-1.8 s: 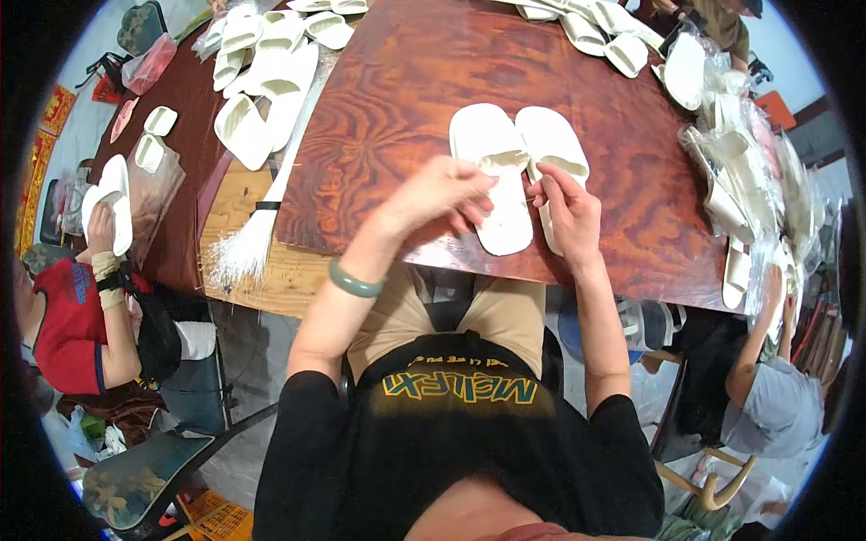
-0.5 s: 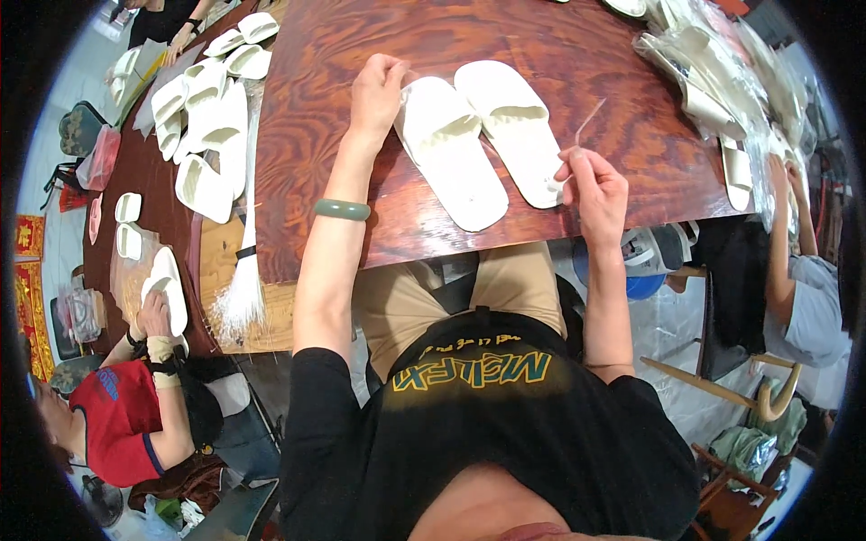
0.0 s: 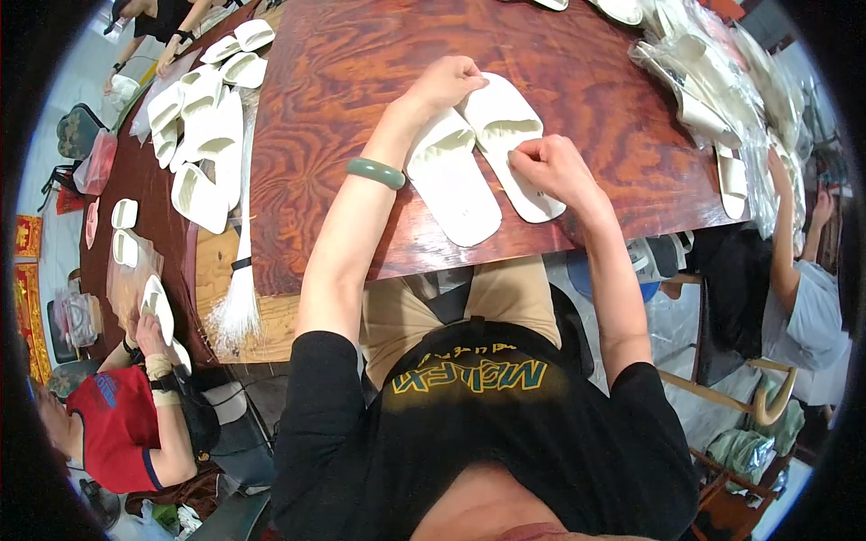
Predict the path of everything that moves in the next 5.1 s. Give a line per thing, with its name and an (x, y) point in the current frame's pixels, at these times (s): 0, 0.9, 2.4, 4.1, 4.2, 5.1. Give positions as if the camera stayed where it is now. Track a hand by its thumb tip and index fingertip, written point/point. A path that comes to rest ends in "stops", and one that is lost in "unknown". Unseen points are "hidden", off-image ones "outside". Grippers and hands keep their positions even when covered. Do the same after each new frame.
left hand: (485, 81)/(475, 85) (493, 86)/(487, 88) (407, 84)/(415, 81) (413, 85)/(424, 85) (415, 85)/(428, 87) (420, 86)/(432, 86)
right hand: (520, 156)/(528, 167) (503, 134)/(506, 127) (459, 83)/(453, 90) (449, 82)/(449, 74) (446, 84)/(446, 78) (441, 90)/(443, 84)

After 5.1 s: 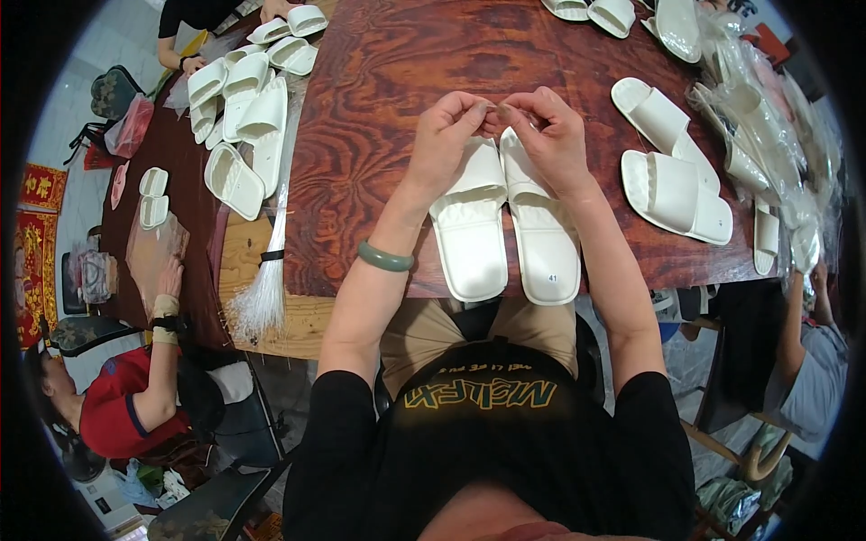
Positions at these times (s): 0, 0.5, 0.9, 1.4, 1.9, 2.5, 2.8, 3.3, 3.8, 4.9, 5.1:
white slide slipper: (470, 216) (470, 216) (470, 216) (470, 216) (470, 216) (470, 216) (470, 216) (472, 186) (223, 226) (215, 210) (215, 210)
white slide slipper: (544, 216) (544, 216) (544, 216) (544, 216) (544, 216) (544, 216) (544, 216) (539, 205) (284, 194) (250, 198) (250, 198)
white slide slipper: (674, 197) (674, 197) (674, 197) (674, 197) (674, 197) (674, 197) (674, 197) (673, 189) (644, 162) (472, 190) (472, 190)
white slide slipper: (664, 128) (664, 128) (664, 128) (664, 128) (664, 128) (664, 128) (664, 128) (664, 128) (642, 115) (547, 180) (547, 180)
thin white plastic tie: (494, 105) (494, 106) (495, 105) (496, 107) (499, 106) (546, 137) hidden hidden hidden hidden hidden
thin white plastic tie: hidden hidden hidden hidden hidden hidden hidden hidden hidden (465, 262) (510, 270)
left hand: (482, 105)/(494, 106) (484, 106)/(497, 106) (484, 105)/(497, 107) (485, 106)/(498, 109) (488, 107)/(498, 109) (343, 82)/(345, 74) (449, 223)/(434, 206) (505, 179)/(489, 180) (256, 187)/(257, 183) (372, 152)/(456, 150) (426, 177)/(437, 144)
right hand: (503, 112)/(506, 106) (504, 110)/(506, 105) (505, 110)/(505, 106) (505, 112)/(506, 108) (509, 112)/(509, 108) (549, 78)/(543, 73) (542, 77)/(539, 71) (703, 183)/(706, 160) (658, 136)/(646, 126) (483, 275)/(466, 262) (530, 274)/(518, 267)

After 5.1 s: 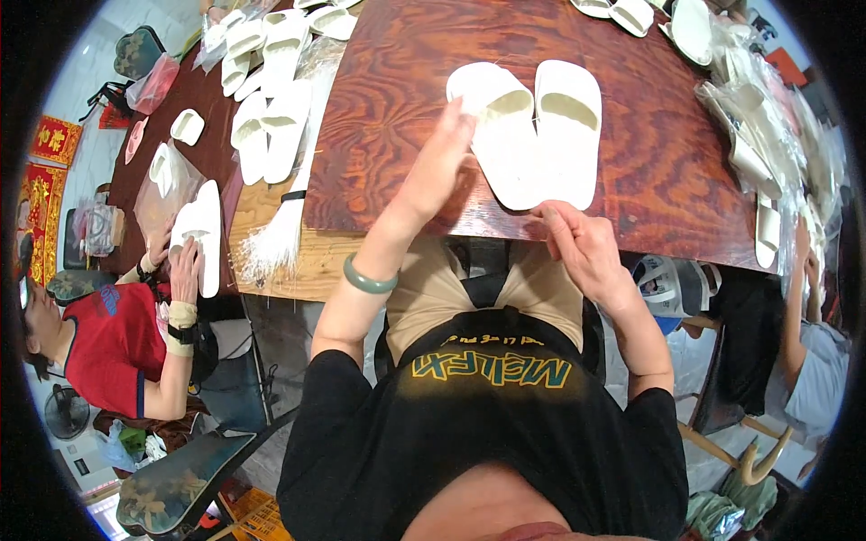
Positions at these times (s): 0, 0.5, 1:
thin white plastic tie: (530, 212) (536, 148) (521, 112)
left hand: (463, 113)/(471, 94) (524, 164)/(537, 136) (505, 127)/(509, 119)
right hand: (549, 216)/(538, 213) (546, 174)/(545, 166) (530, 112)/(532, 109)

